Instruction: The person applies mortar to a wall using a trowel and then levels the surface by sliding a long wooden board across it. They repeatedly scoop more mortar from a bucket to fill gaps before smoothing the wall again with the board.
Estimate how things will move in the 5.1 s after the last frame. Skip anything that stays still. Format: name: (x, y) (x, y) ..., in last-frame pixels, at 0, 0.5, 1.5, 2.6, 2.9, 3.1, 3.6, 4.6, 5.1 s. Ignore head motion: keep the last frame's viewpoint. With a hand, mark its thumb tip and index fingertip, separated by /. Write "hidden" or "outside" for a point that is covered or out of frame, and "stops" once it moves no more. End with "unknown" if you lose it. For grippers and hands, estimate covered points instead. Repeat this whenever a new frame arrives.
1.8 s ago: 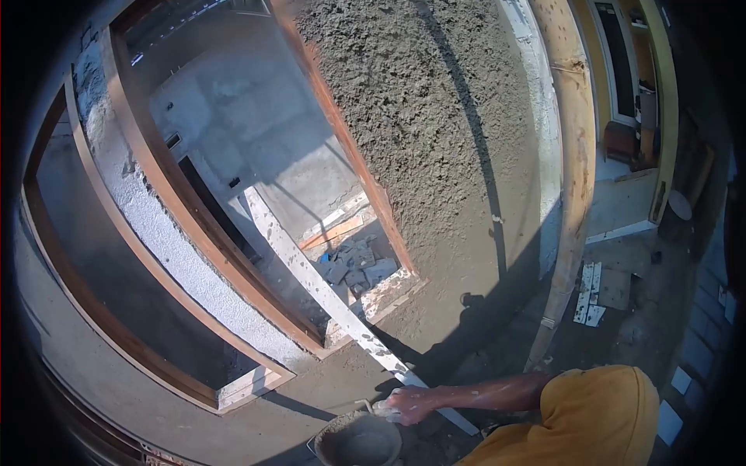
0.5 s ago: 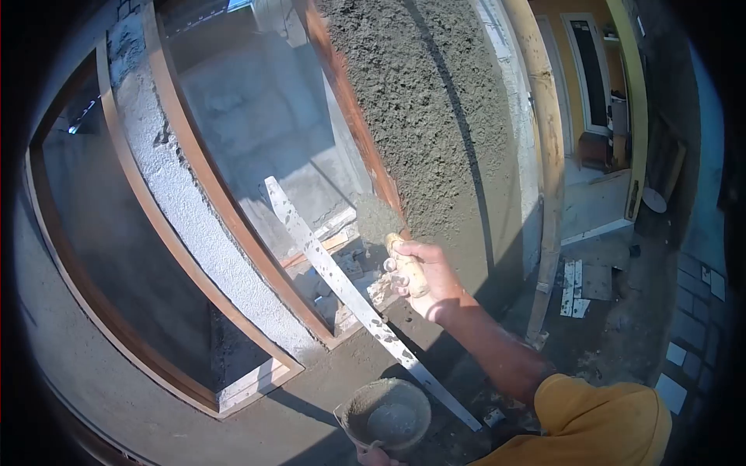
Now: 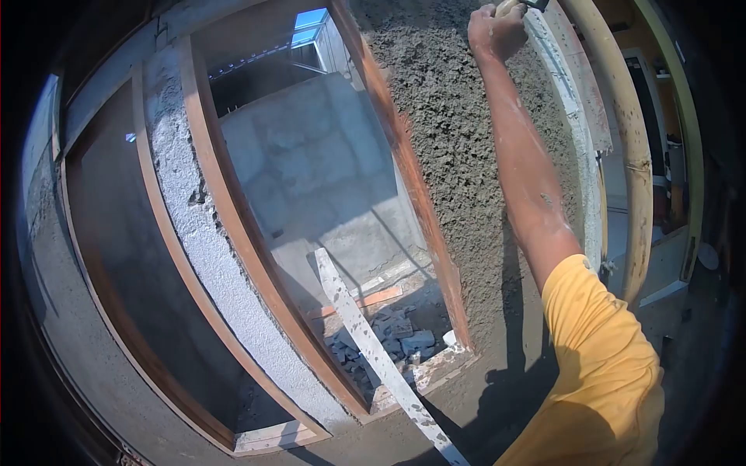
trowel with wooden handle: (378, 408) (337, 430) outside hidden hidden hidden outside hidden hidden

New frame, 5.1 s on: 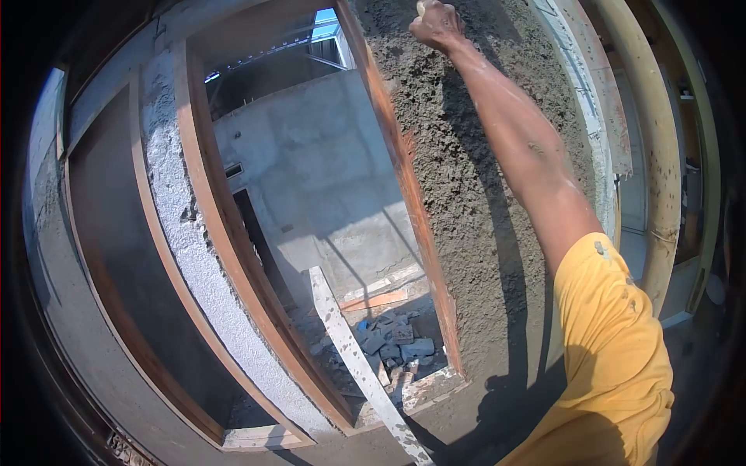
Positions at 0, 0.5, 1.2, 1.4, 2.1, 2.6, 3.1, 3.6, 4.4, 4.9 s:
long white screed board: (373, 387) (373, 387) (373, 387) (373, 387) (373, 387) (385, 435) (378, 421) outside outside (422, 423)

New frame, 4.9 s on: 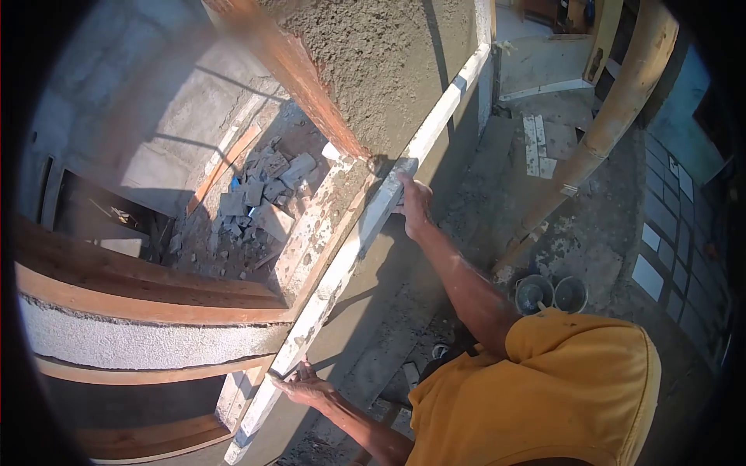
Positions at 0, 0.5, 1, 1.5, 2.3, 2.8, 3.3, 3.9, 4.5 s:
long white screed board: (356, 247) (366, 234) (358, 185) (343, 176) (291, 240) (280, 244) (290, 241) (348, 192) (331, 147)
left hand: (269, 376)/(271, 367) (265, 368)/(267, 364) (249, 353)/(254, 349) (229, 346)/(248, 338) (213, 384)/(220, 383) (217, 384)/(224, 382) (217, 385)/(220, 386) (225, 381)/(227, 380) (210, 357)/(205, 360)
right hand: (399, 173)/(393, 180) (380, 203)/(378, 216) (379, 140)/(374, 157) (369, 83)/(360, 102) (372, 77)/(362, 89) (343, 109)/(337, 118) (361, 92)/(353, 104) (353, 143)/(352, 165) (337, 68)/(332, 98)

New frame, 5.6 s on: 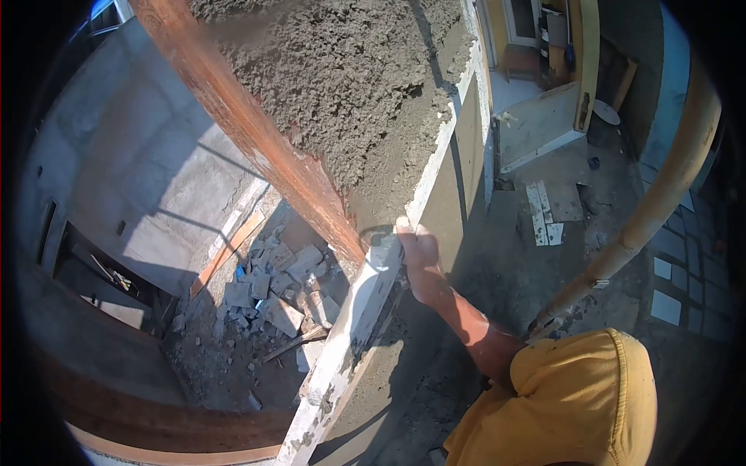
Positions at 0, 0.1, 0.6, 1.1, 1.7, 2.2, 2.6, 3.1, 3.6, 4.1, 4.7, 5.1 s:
long white screed board: (373, 285) (365, 221) (383, 280) (347, 207) (229, 127) (201, 231) (117, 254) hidden (108, 346) hidden hidden hidden
left hand: (255, 438)/(232, 441) (251, 434)/(226, 437) (251, 435)/(221, 439) (240, 438)/(205, 444) (189, 443)/(141, 449) outside unknown
right hand: (397, 224)/(396, 245) (395, 152)/(392, 183) (416, 201)/(412, 225) (395, 100)/(386, 130) (369, 2)/(369, 26) (282, 34)/(299, 119) (275, 17)/(277, 52) unknown

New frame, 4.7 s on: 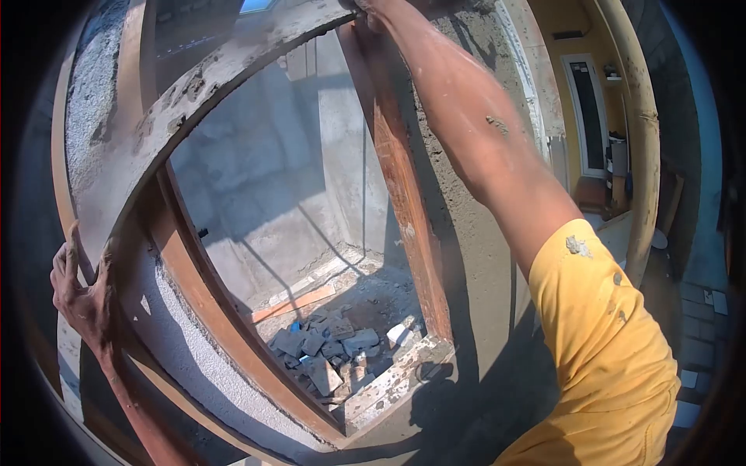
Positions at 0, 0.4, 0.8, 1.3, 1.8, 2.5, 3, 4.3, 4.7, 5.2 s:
long white screed board: (210, 79) (261, 166) (150, 68) (172, 107) (164, 91) (381, 221) (346, 68) (332, 46) (372, 101) (390, 130)
left hand: (104, 259)/(76, 233) (159, 380)/(127, 367) (78, 226)/(54, 208) (96, 291)/(63, 269) (87, 243)/(60, 219) (244, 395)/(201, 389) (207, 215)/(178, 183) (212, 198)/(192, 160) (219, 264)/(192, 236) (247, 285)/(215, 260)
right hand: (354, 4)/(352, 24) (344, 61)/(351, 89) outside outside/(312, 7) outside/(322, 9) (436, 149)/(437, 171) (423, 16)/(430, 32) (425, 5)/(431, 22) (434, 39)/(440, 61) (448, 69)/(453, 92)

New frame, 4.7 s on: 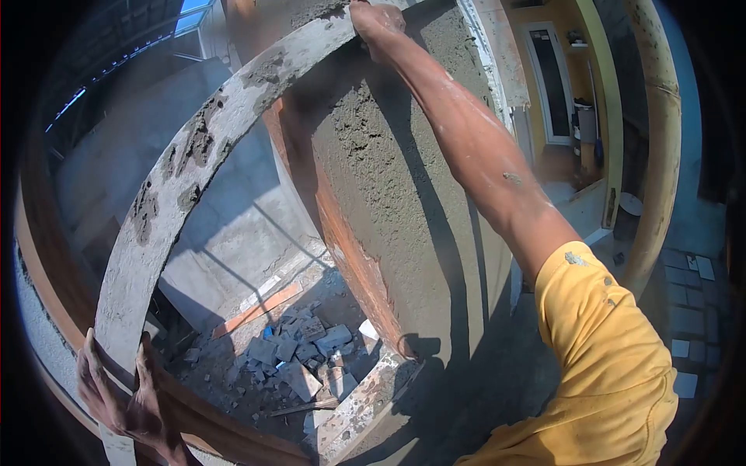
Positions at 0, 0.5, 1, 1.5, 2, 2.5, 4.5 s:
long white screed board: (239, 99) (269, 136) (361, 271) (302, 155) (386, 314) (373, 348) (129, 222)
left hand: (119, 348)/(81, 330) (153, 363)/(111, 347) (234, 447)/(209, 443) (180, 412)/(149, 402) (222, 447)/(194, 442) outside (115, 423)/(78, 396)
right hand: outside/(358, 23) (369, 32)/(379, 62) (412, 173)/(417, 207) (379, 67)/(387, 104) (432, 237)/(430, 259) (417, 281)/(419, 294) (317, 57)/(326, 83)

